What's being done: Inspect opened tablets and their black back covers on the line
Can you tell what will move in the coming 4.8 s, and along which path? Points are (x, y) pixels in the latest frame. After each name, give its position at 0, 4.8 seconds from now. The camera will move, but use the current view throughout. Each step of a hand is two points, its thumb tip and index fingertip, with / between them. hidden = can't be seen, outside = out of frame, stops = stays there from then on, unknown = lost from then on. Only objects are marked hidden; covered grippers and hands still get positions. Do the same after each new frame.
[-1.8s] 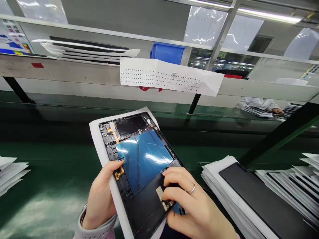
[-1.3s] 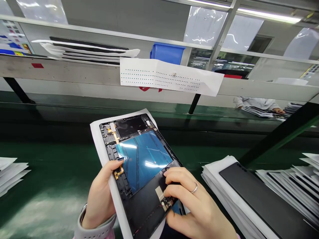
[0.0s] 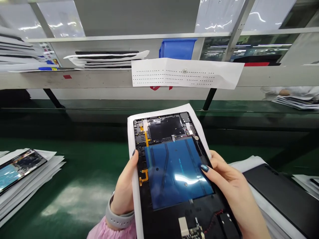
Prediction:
black tablet with blue battery: (178, 175) (183, 190)
white foam sheet: (176, 174) (183, 187)
right hand: (199, 164)/(205, 178) (224, 175)/(206, 154)

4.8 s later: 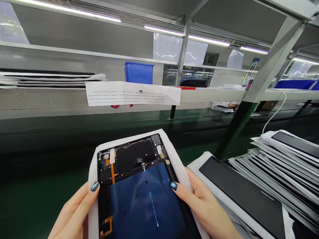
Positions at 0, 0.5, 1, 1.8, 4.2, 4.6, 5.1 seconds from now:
black tablet with blue battery: hidden hidden (151, 232) (157, 230) outside stops
white foam sheet: hidden hidden (155, 233) (162, 230) (170, 233) stops
black tablet with blue battery: (244, 196) (244, 196) (244, 196) (244, 196) (246, 181) (170, 155) (126, 179)
white foam sheet: (242, 198) (242, 198) (242, 198) (242, 198) (239, 185) (172, 201) (115, 185)
right hand: (172, 178)/(163, 162) (167, 180)/(158, 170) (168, 213)/(163, 201) (159, 179)/(161, 183) (272, 207)/(266, 204) (197, 189)/(187, 183) (165, 169)/(162, 158)

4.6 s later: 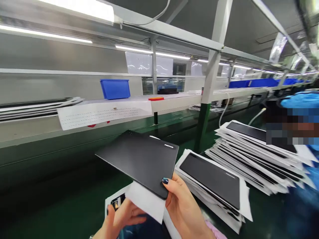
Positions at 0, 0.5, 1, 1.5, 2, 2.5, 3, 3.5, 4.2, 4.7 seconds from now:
black tablet with blue battery: (142, 159) (107, 192) (121, 198) (128, 191) (120, 198) (125, 202) (127, 194) (130, 196) (127, 186) (130, 199)
white foam sheet: (146, 196) (97, 200) (114, 200) (123, 196) (117, 202) (126, 209) (128, 203) (121, 204) (126, 172) (130, 185)
right hand: (162, 180)/(158, 178) (142, 172)/(142, 163) (137, 178)/(135, 184) (137, 172)/(138, 175) (131, 178)/(128, 181) (140, 172)/(135, 174) unknown

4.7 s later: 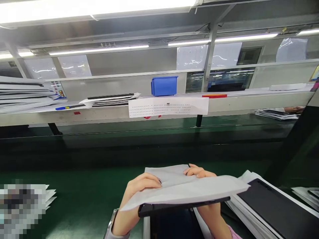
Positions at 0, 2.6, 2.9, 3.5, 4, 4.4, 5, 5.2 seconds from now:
black tablet with blue battery: (179, 202) (162, 210) (159, 207) (151, 187) (155, 181) (167, 164) (151, 183) (149, 182)
white foam sheet: (179, 187) (164, 208) (162, 206) (150, 193) (151, 196) (151, 205) (148, 192) (147, 187)
right hand: (193, 181)/(196, 179) (206, 214)/(228, 223) (198, 193)/(209, 213) (176, 182)/(188, 195) (184, 179)/(183, 183) (187, 172)/(184, 157) (174, 207)/(157, 208) (174, 207)/(167, 216)

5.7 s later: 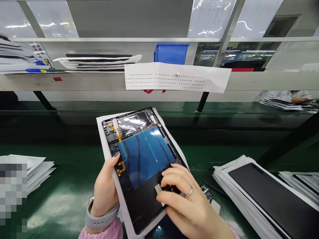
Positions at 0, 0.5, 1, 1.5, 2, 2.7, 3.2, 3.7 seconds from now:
black tablet with blue battery: (145, 163) (148, 166) (156, 168) (171, 176) (181, 184) (180, 183) (179, 195) (181, 198)
white foam sheet: (142, 166) (147, 169) (156, 170) (171, 176) (179, 181) (178, 183) (176, 191) (179, 195)
left hand: (116, 153)/(127, 146) (121, 153)/(123, 149) (127, 154)/(136, 151) (142, 155)/(152, 153) (145, 162)/(155, 162) (151, 168)/(155, 164) (138, 165)/(153, 170) (139, 166)/(158, 166)
right hand: (174, 189)/(160, 202) (192, 161)/(192, 169) (185, 166)/(193, 176) (187, 163)/(178, 156) (197, 165)/(192, 150) (202, 152)/(201, 155) (198, 158)/(186, 159) (200, 161)/(189, 164)

